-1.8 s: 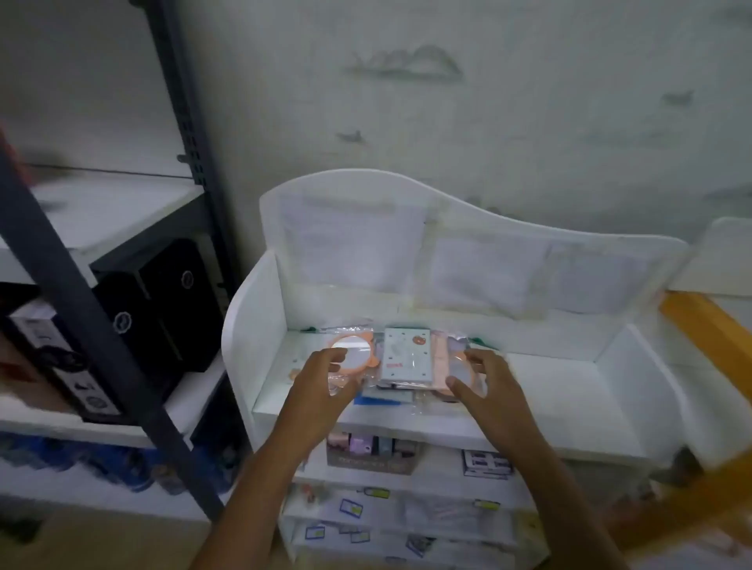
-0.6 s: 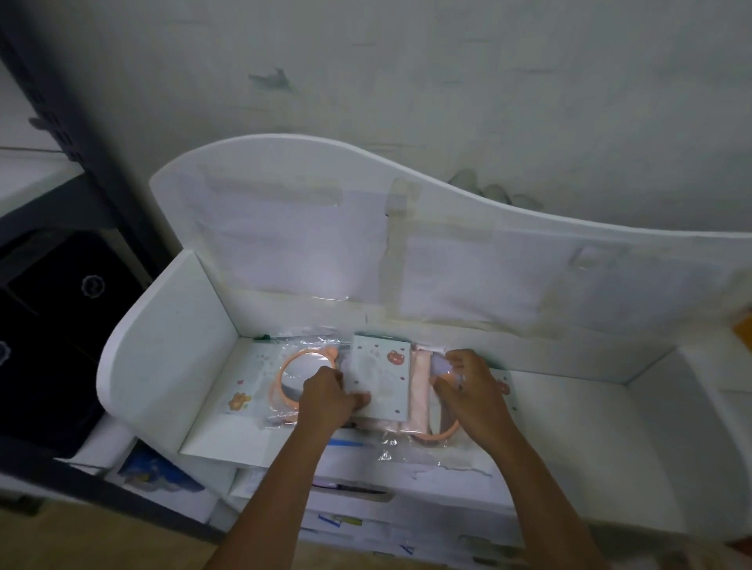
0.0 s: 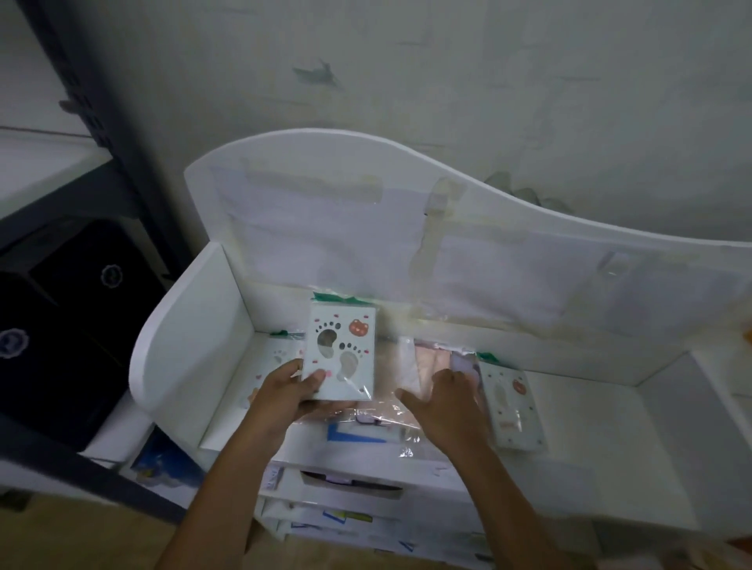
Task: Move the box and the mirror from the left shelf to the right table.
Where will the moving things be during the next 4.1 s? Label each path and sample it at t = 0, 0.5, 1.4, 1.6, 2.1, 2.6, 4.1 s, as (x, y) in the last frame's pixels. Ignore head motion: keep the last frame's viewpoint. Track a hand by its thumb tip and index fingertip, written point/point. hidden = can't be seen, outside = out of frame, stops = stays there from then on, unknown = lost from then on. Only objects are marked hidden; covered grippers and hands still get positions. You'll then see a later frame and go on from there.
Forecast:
pale green footprint-pattern box: (340, 349) (299, 349) (309, 357) (310, 361) (425, 367) outside outside
orange bear-ear mirror in plastic wrap: (342, 379) (354, 388) (381, 389) (388, 388) (555, 436) outside outside
left hand: (325, 375)/(327, 368) (285, 375)/(288, 369) (291, 381)/(296, 372) (293, 384)/(295, 374) (406, 402)/(408, 387) outside outside
right hand: (397, 387)/(434, 381) (397, 391)/(438, 375) (401, 400)/(406, 389) (419, 389)/(419, 378) (610, 435)/(590, 425) outside outside

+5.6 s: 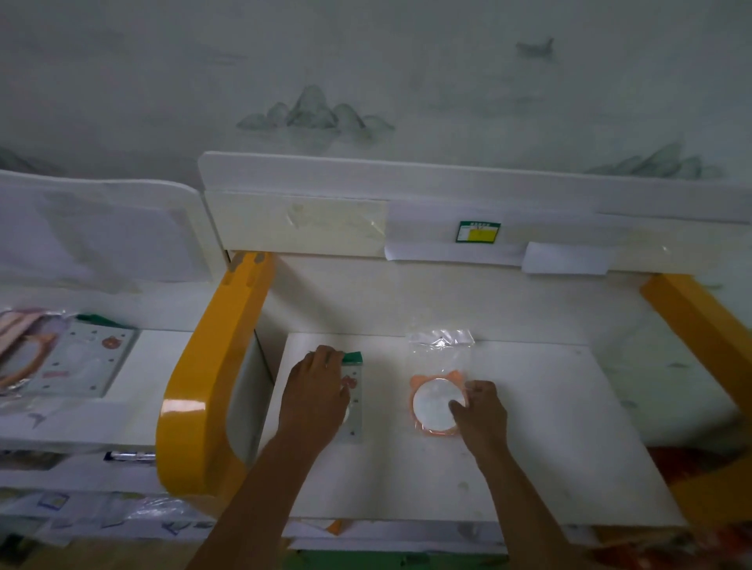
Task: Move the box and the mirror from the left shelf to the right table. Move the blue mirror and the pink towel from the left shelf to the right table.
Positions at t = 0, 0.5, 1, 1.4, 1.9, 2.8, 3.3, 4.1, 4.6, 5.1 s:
left hand: (348, 376)/(342, 350) (338, 397)/(328, 367) (294, 509)/(279, 472) outside/(125, 566) outside outside outside outside outside outside
right hand: (452, 406)/(467, 390) (449, 415)/(461, 385) (385, 464)/(393, 427) (241, 544)/(263, 491) outside/(39, 566) outside outside outside outside outside

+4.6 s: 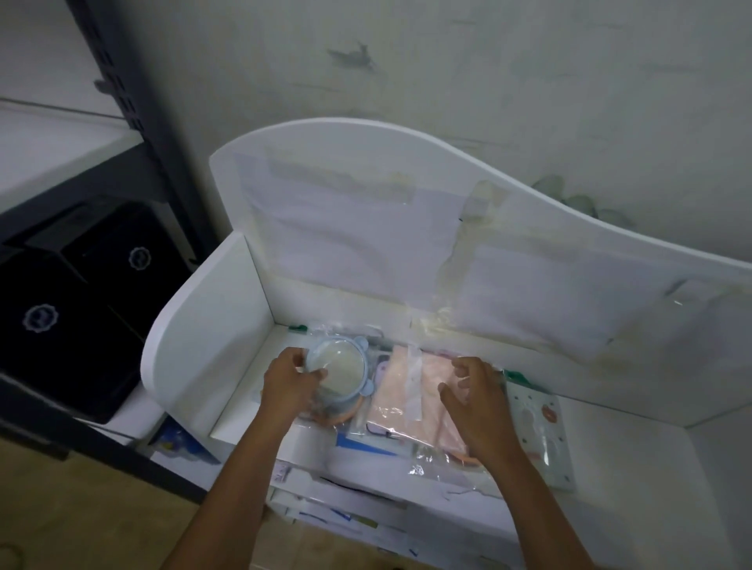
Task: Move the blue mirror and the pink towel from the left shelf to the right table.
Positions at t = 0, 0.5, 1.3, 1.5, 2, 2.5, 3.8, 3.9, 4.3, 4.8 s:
blue bear-ear mirror in plastic wrap: (338, 368) (305, 383) (295, 422) (326, 430) (546, 536) outside outside outside outside outside
pink quilted rectangular packet: (411, 394) (411, 395) (423, 407) (459, 419) outside outside outside outside outside outside
left hand: (323, 370)/(311, 357) (301, 390)/(295, 378) (284, 445)/(286, 421) (317, 450)/(315, 425) (490, 524)/(489, 526) outside outside outside outside outside
right hand: (441, 387)/(452, 367) (390, 417)/(451, 392) (452, 429)/(449, 418) (492, 454)/(486, 443) outside outside outside outside outside outside

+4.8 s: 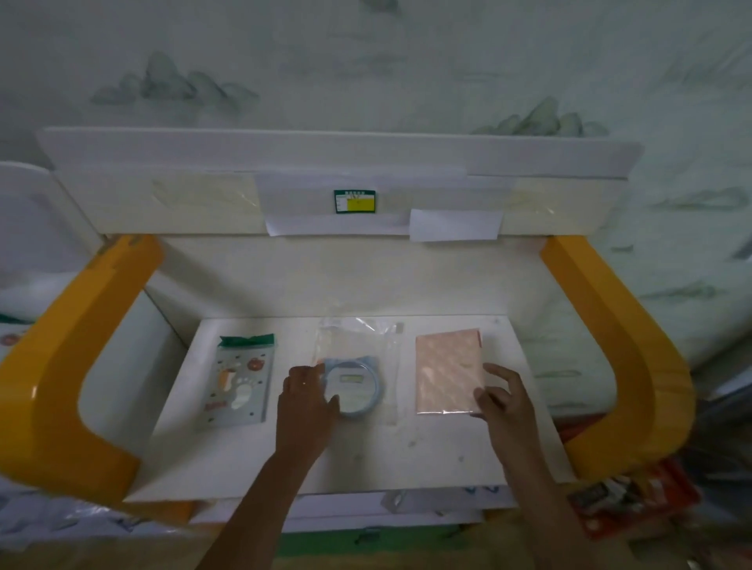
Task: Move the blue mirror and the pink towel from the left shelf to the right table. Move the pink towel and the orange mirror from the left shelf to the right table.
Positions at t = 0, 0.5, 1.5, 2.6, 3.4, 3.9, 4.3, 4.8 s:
pink quilted rectangular packet: (449, 371) (446, 388) stops
left hand: (334, 398)/(325, 367) (358, 391)/(352, 371) (71, 554)/(52, 518) outside outside outside outside outside
right hand: (476, 392)/(483, 369) (465, 411)/(465, 398) (206, 483)/(225, 438) outside outside outside outside outside

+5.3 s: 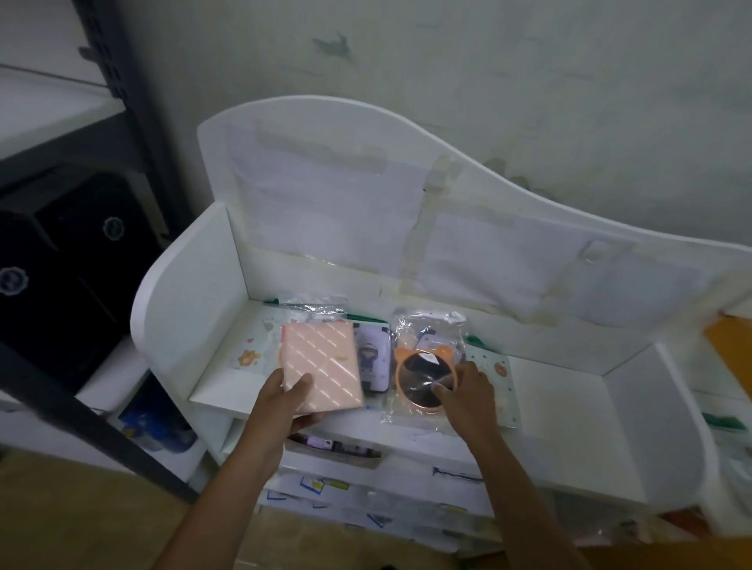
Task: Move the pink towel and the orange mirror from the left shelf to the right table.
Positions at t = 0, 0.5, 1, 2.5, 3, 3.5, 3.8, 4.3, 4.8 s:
pink quilted rectangular packet: (321, 365) (373, 386) (559, 440) outside outside outside outside outside outside
orange bear-ear mirror in plastic wrap: (425, 378) (490, 406) (710, 500) outside outside outside outside stops
left hand: (310, 377)/(310, 371) (360, 408)/(361, 383) (549, 478)/(557, 459) outside outside outside outside outside outside
right hand: (433, 387)/(449, 379) (520, 417)/(526, 406) outside outside outside outside outside outside outside

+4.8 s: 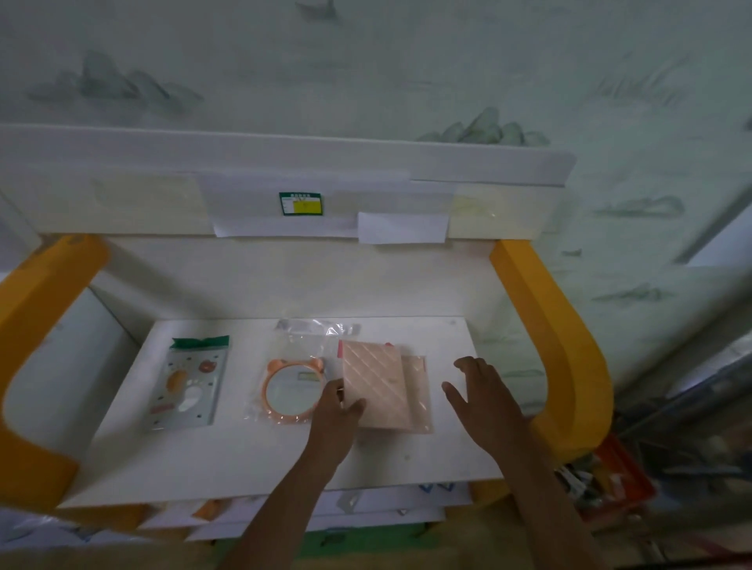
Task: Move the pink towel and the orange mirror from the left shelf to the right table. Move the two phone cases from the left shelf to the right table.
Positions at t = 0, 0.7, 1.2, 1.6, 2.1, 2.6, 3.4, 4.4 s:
pink quilted rectangular packet: (375, 384) (403, 392) (409, 382) (409, 382) hidden hidden hidden hidden
left hand: (363, 401)/(353, 383) (390, 407)/(376, 383) (254, 441)/(248, 416) outside outside outside outside outside
right hand: (447, 381)/(456, 364) (449, 387)/(457, 369) (336, 407)/(345, 382) (80, 522)/(101, 478) outside outside outside outside

